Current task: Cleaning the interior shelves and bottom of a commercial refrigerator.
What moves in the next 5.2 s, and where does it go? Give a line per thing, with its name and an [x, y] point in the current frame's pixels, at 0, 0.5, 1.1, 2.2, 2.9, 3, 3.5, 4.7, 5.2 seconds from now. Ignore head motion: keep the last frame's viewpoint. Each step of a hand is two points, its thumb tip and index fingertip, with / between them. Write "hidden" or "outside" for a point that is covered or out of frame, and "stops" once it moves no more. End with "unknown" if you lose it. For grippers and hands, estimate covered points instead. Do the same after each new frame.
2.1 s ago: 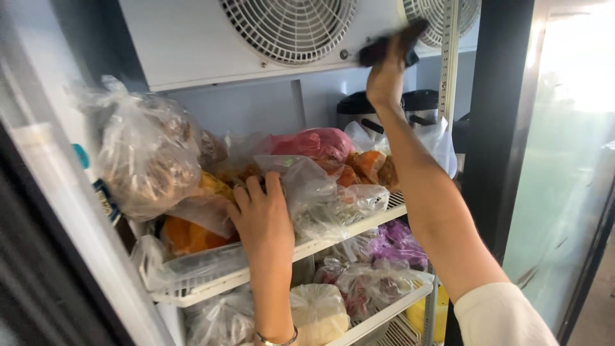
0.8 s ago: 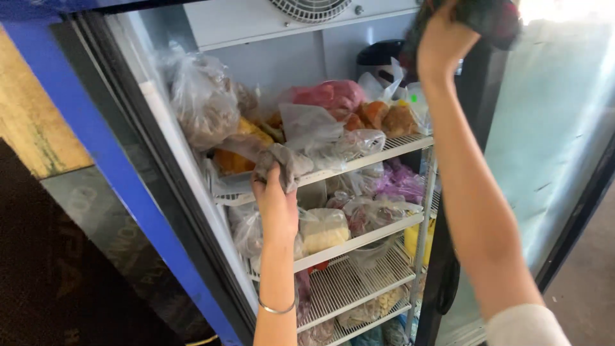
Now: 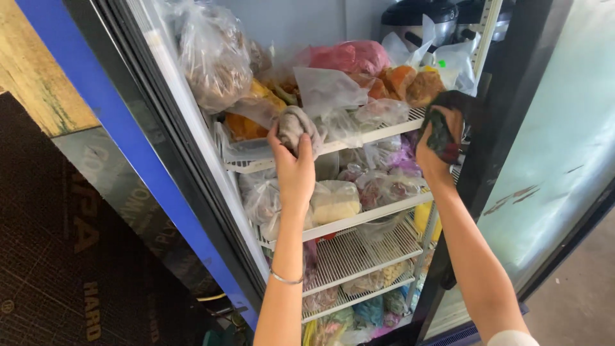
dark patterned cloth: [446, 125] [435, 111] [418, 132] outside outside outside [298, 23] [456, 48] [439, 145]
grey-beige rag: [298, 130] [313, 115] [305, 116] [346, 93] [322, 87] [314, 93] [317, 91] [322, 90] [397, 130]
left hand: [302, 134]/[278, 119] [323, 130]/[311, 106] [316, 129]/[302, 111] [347, 102]/[341, 79] [333, 92]/[318, 80] [316, 89]/[303, 83] [308, 89]/[299, 88] [330, 96]/[303, 91] [389, 133]/[376, 120]
right hand: [421, 129]/[431, 112] [411, 123]/[413, 115] [415, 121]/[415, 114] outside outside outside [329, 8]/[310, 1] [470, 50]/[450, 36] [415, 162]/[423, 132]

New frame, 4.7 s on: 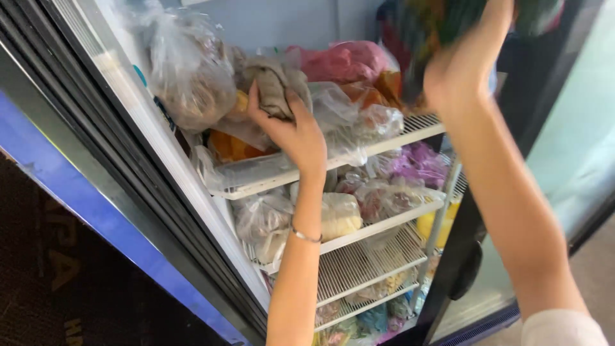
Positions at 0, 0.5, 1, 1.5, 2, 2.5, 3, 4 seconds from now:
dark patterned cloth: [447, 34] [430, 149] [378, 260] [348, 268] [339, 285] [354, 274] [398, 266] [434, 282]
grey-beige rag: [276, 88] [371, 137] [334, 252] [292, 293] [306, 294] [307, 290] [315, 287] [373, 298]
left hand: [286, 97]/[253, 90] [361, 141]/[347, 125] [332, 246]/[326, 238] [294, 288]/[286, 287] [303, 286]/[293, 280] [311, 281]/[302, 275] [316, 279]/[305, 275] [356, 288]/[360, 286]
right hand: [464, 37]/[441, 19] [403, 167]/[412, 133] [357, 256]/[370, 239] [344, 287]/[342, 274] [335, 303]/[334, 284] [342, 296]/[345, 288] [390, 277]/[393, 270] [432, 297]/[439, 285]

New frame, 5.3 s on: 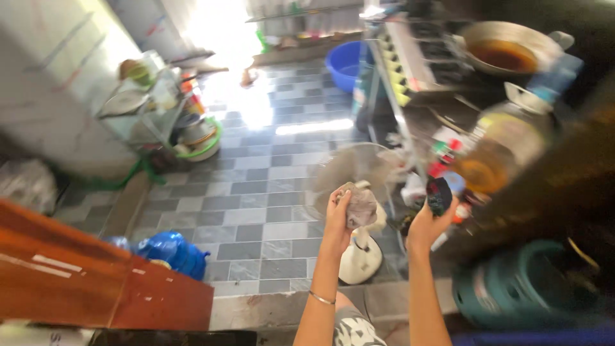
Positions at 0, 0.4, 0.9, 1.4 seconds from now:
dark patterned cloth: [439, 196] [324, 119] [274, 48] [263, 19]
grey-beige rag: [358, 207] [308, 150] hidden hidden
left hand: [348, 193]/[347, 188] [293, 129]/[310, 128] [254, 43]/[260, 43] [253, 5]/[258, 16]
right hand: [434, 195]/[442, 193] [344, 95]/[331, 93] [285, 27]/[282, 30] [261, 15]/[265, 17]

